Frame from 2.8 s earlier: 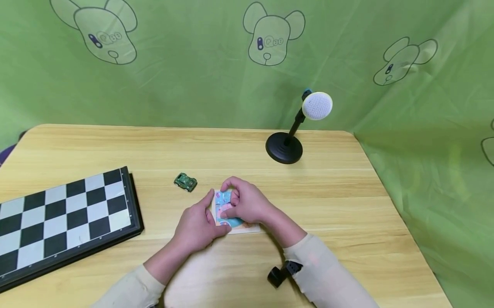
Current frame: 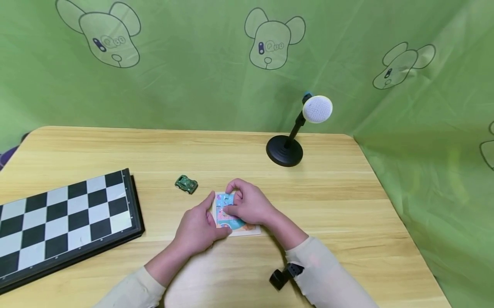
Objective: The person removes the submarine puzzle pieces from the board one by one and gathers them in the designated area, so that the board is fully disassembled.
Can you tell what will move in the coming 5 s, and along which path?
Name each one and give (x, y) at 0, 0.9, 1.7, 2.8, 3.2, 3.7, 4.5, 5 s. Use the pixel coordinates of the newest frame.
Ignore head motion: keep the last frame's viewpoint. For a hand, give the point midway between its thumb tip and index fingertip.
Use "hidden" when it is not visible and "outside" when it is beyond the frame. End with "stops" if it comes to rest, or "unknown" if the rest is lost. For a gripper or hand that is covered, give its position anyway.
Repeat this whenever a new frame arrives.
blue corner puzzle piece with pink spots: (222, 198) (222, 198) (252, 201) (272, 194) stops
right hand: (238, 201) (239, 200) (267, 201) (287, 193) (286, 192) (265, 198) (245, 204) (245, 204)

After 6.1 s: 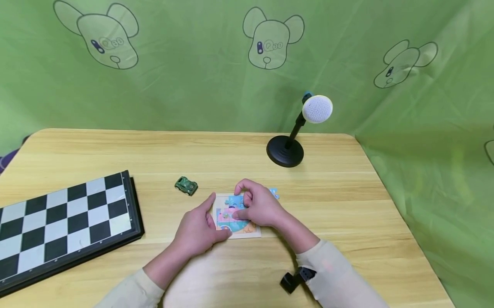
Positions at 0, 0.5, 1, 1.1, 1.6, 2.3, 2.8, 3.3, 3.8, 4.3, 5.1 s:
blue edge puzzle piece with two tabs: (235, 201) (235, 202) (235, 201) (235, 202) (237, 202) (252, 203) (280, 200) (292, 196) (290, 193) stops
right hand: (247, 204) (249, 206) (248, 204) (248, 205) (249, 204) (268, 205) (294, 202) (306, 197) (304, 194) (304, 194) (273, 204)

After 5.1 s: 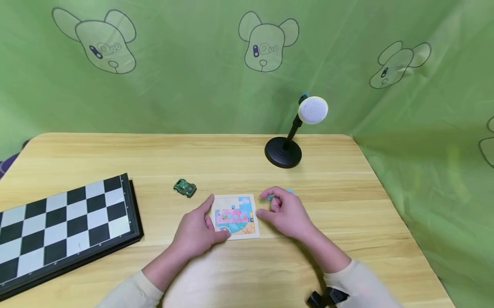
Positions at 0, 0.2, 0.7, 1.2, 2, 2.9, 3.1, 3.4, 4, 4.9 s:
light blue corner puzzle piece: (245, 203) (245, 203) (245, 203) (245, 203) (245, 203) (250, 202) (248, 200) (248, 200) (248, 202) (282, 213)
right hand: (271, 205) (265, 205) (261, 203) (260, 204) (259, 205) (263, 206) (263, 205) (262, 202) (262, 203) (296, 213)

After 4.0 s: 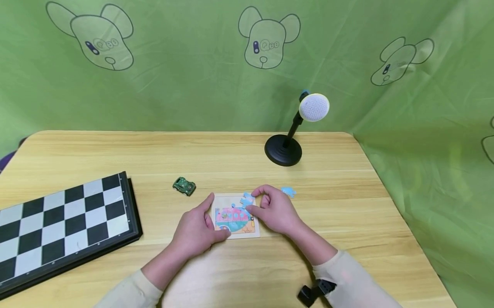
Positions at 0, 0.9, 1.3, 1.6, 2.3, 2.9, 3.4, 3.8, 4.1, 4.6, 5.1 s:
light blue corner puzzle piece: (248, 200) (282, 211) (301, 209) (307, 203) (305, 194) stops
right hand: (262, 202) (297, 212) (314, 208) (320, 202) (317, 193) (317, 192) (304, 195) (284, 200) (267, 203) (247, 210) (237, 215)

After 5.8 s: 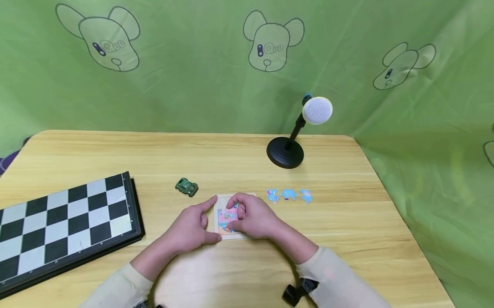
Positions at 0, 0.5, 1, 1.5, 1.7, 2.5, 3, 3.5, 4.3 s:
pink submarine puzzle piece: (225, 216) (225, 216) (225, 216) (225, 216) (226, 216) (225, 220) (225, 220) (239, 220) (278, 212)
right hand: (240, 217) (240, 217) (240, 217) (240, 218) (240, 218) (239, 218) (238, 221) (253, 221) (291, 213)

